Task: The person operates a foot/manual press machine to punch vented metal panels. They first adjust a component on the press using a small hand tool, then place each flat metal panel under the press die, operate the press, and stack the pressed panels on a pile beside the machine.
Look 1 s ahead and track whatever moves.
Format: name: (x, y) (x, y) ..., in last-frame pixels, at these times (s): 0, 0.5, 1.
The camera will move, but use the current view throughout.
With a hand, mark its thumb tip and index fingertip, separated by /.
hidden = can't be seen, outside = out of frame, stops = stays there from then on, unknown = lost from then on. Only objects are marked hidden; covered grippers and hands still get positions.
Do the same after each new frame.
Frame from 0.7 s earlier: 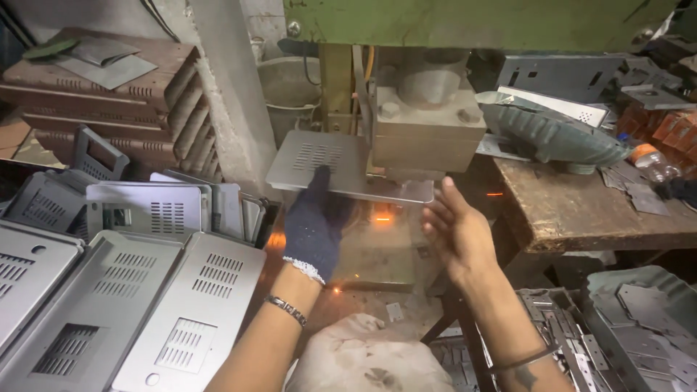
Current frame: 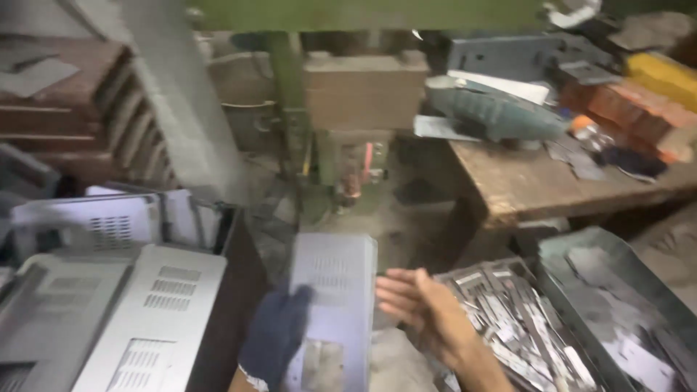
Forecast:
vented metal panel with square cutout: (331, 314) (502, 296) (525, 297)
left hand: (303, 293)/(311, 286) (431, 331)/(437, 308) (453, 332)/(458, 323)
right hand: (421, 268)/(395, 269) (558, 284)/(545, 261) (586, 285)/(575, 261)

